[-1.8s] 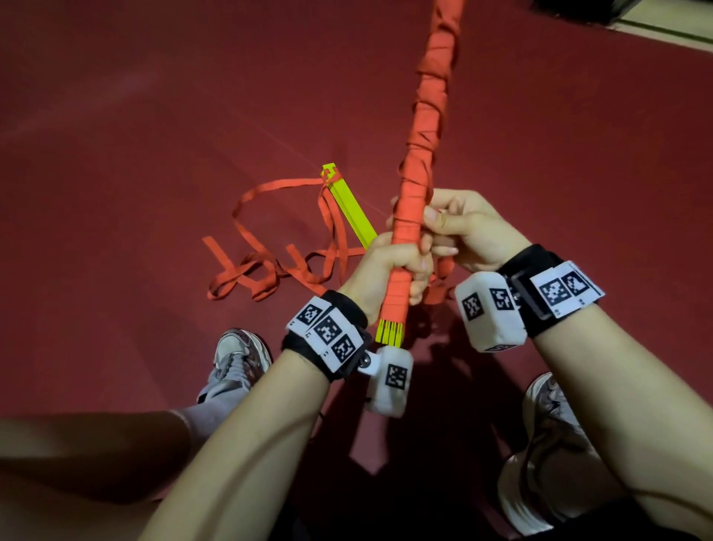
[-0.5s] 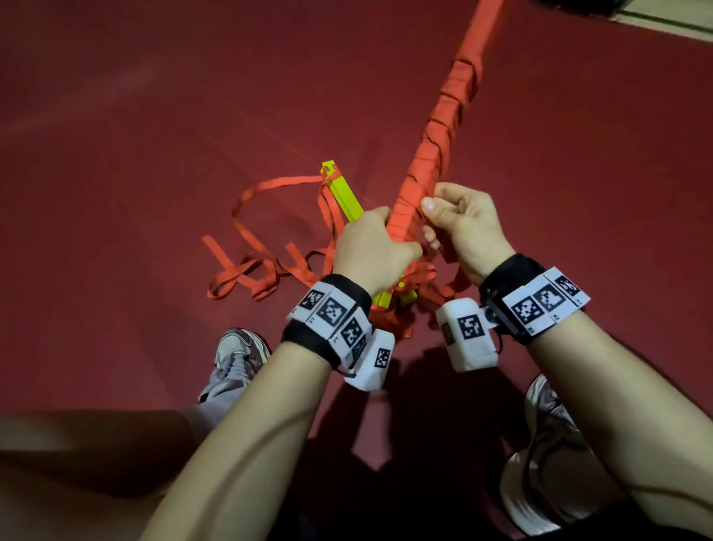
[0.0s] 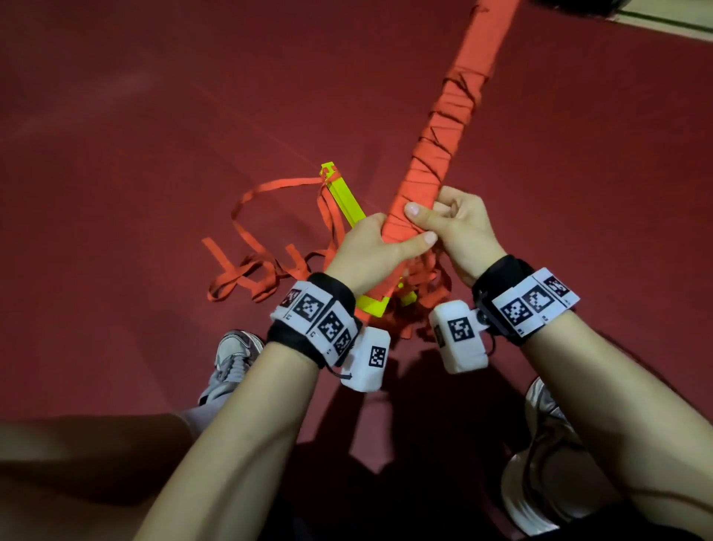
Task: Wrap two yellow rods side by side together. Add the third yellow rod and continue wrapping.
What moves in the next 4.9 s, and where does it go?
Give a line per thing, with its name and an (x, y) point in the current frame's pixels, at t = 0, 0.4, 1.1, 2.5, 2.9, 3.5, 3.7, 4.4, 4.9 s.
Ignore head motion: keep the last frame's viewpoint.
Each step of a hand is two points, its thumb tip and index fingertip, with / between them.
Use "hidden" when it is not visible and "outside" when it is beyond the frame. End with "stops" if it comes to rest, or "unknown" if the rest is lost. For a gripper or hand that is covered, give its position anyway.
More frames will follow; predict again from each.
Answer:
long rod bundle wrapped in orange strap: (449, 119) (454, 128) (442, 236) (488, 290) (478, 258) (472, 307) (467, 282) (475, 308) (475, 294)
long orange strap: (317, 259) (310, 260) (335, 258) (321, 268) (328, 269) (319, 267) stops
left hand: (440, 238)/(413, 238) (402, 239)/(373, 243) (391, 226)/(302, 164) (422, 285)/(403, 258) (395, 309)/(389, 326) (408, 298)/(382, 298) (413, 302)/(406, 322) (414, 285)/(408, 290) (403, 290)/(401, 282)
right hand: (405, 207)/(415, 216) (421, 188)/(438, 190) (412, 249)/(413, 212) (422, 299)/(417, 280) (461, 268)/(448, 255) (429, 305)/(421, 283) (436, 287)/(430, 270) (423, 308)/(419, 296) (440, 294)/(441, 267)

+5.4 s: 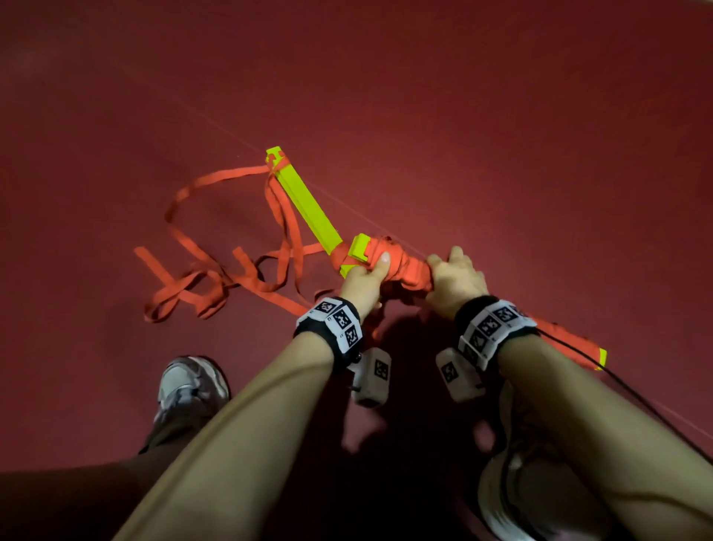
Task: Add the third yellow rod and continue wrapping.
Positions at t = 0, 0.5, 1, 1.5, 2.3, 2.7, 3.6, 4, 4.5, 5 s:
long rod bundle wrapped in orange strap: (474, 299) (496, 296) (502, 293) stops
stack of flat yellow rods: (317, 221) (317, 221) (317, 221) (318, 220) (247, 241) (272, 263) (299, 284) (297, 286) (276, 293) (271, 289)
long orange strap: (273, 265) (270, 267) (265, 270) (265, 270) (245, 280) (262, 296) (313, 305) (335, 298) (347, 305) (321, 310)
left hand: (387, 252)/(389, 272) (393, 242)/(398, 245) (365, 253)/(373, 250) (344, 279)/(336, 275) (309, 265)/(303, 259) (320, 268)/(322, 273) (299, 263)/(302, 256) (373, 262)/(348, 252) (376, 306)/(349, 254) (282, 304)/(280, 282)
right hand: (424, 298)/(432, 269) (447, 274)/(450, 248) (419, 258)/(424, 242) (342, 290)/(355, 273) (383, 273)/(382, 274) (355, 251)/(361, 262) (379, 266)/(364, 229) (371, 248)/(368, 258) (343, 287)/(337, 274) (354, 279)/(345, 272)

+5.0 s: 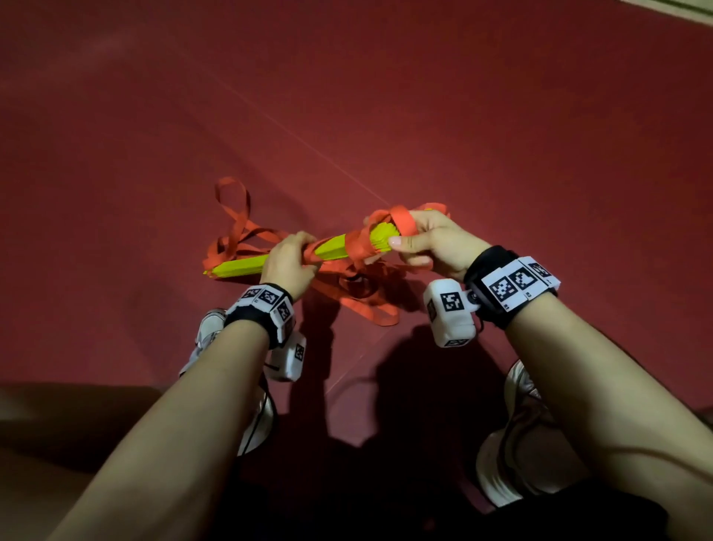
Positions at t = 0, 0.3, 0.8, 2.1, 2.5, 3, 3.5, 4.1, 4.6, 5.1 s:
stack of flat yellow rods: (306, 254) (321, 270) (306, 282) (289, 251) (311, 264) (288, 263) (307, 280) (296, 234) (315, 218) (332, 219)
long orange strap: (351, 273) (360, 269) (366, 256) (361, 258) (378, 259) (373, 258) (369, 289) (366, 272) (368, 267) (372, 258)
left hand: (316, 266)/(316, 248) (334, 286)/(339, 271) (314, 288)/(329, 267) (324, 250)/(332, 242) (371, 270)/(341, 268) (330, 257)/(327, 233) (366, 268)/(361, 241) (350, 217)/(338, 206) (392, 190)/(356, 189) (384, 193)/(359, 182)
right hand: (387, 239)/(379, 236) (447, 191)/(433, 209) (529, 140)/(499, 152) (420, 242)/(427, 232) (490, 201)/(485, 196) (486, 216)/(479, 186) (377, 248)/(360, 234) (419, 208)/(410, 186) (388, 179)/(413, 183) (361, 163)/(390, 177)

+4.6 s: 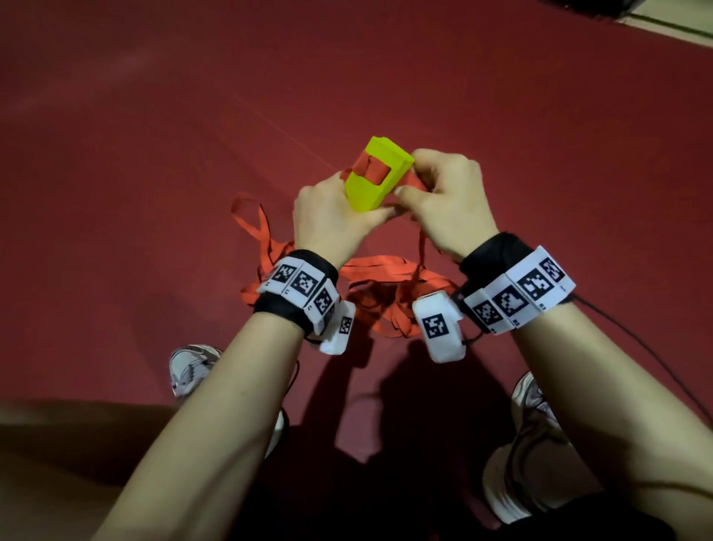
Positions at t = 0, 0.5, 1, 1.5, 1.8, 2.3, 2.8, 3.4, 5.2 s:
stack of flat yellow rods: (329, 229) (344, 229) (349, 213) (376, 228) (369, 227) (377, 229) (386, 227) (383, 234) (384, 221)
long orange strap: (379, 277) (383, 267) (389, 263) (398, 270) (397, 265) (400, 266) (336, 263) (410, 268) (329, 265)
left hand: (403, 203)/(369, 202) (396, 205)/(372, 195) (368, 173)/(366, 198) (419, 222)/(408, 199) (410, 216)/(392, 221) (406, 234)/(396, 232) (427, 220)/(390, 209) (426, 225)/(409, 229) unknown
right hand: (400, 192)/(424, 197) (375, 177)/(403, 191) (383, 159)/(384, 172) (399, 165)/(413, 175) (413, 153)/(426, 162) (438, 119)/(443, 137) (390, 148)/(423, 151) (430, 146)/(435, 158) (368, 153)/(410, 155)

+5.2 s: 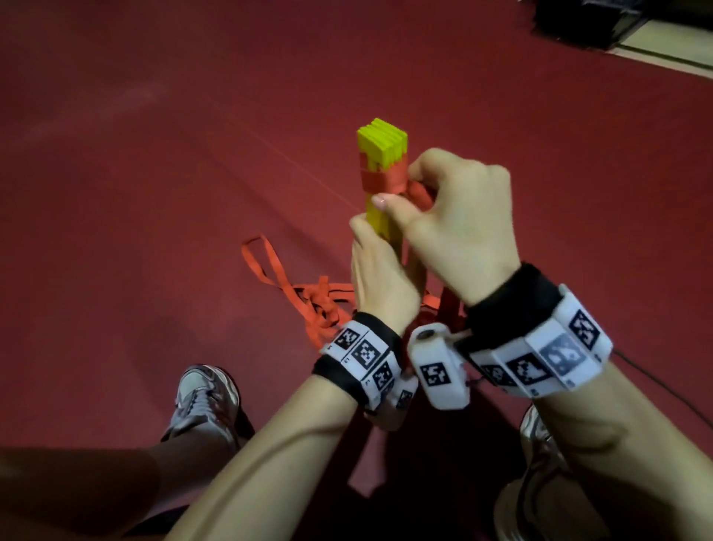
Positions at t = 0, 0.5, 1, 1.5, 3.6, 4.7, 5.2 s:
stack of flat yellow rods: (389, 259) (388, 257) (397, 255) (387, 265) (391, 253) (408, 259) (400, 250)
long orange strap: (334, 301) (413, 296) (421, 294) (413, 299) (414, 301) (433, 305) (424, 301)
right hand: (372, 194)/(413, 195) (401, 185)/(416, 198) (404, 200)/(406, 191) (415, 200)/(412, 208) (392, 196)/(425, 203) (402, 217)/(451, 224) (398, 207)/(435, 208)

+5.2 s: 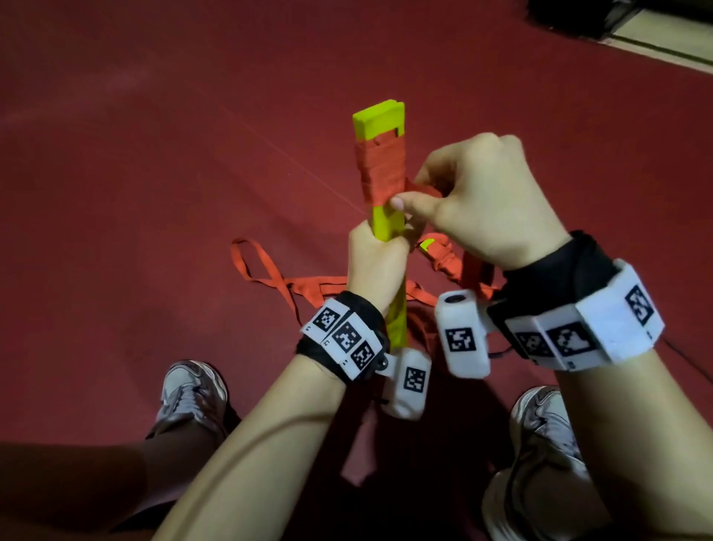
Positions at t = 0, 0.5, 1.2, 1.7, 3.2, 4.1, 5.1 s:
stack of flat yellow rods: (390, 243) (404, 246) (364, 237) (368, 239) (380, 264) (362, 244) (357, 248)
long orange strap: (414, 296) (434, 294) (409, 291) (404, 289) (404, 295) (403, 292) (398, 289)
left hand: (409, 231)/(412, 232) (422, 244)/(410, 206) (395, 204)/(384, 194) (403, 229)/(395, 210) (399, 257)/(399, 221) (398, 235)/(380, 194) (391, 245)/(379, 206)
right hand: (387, 198)/(426, 200) (387, 211)/(443, 213) (468, 195)/(483, 210) (415, 214)/(387, 195) (398, 222)/(406, 222) (431, 212)/(444, 233) (401, 203)/(412, 233)

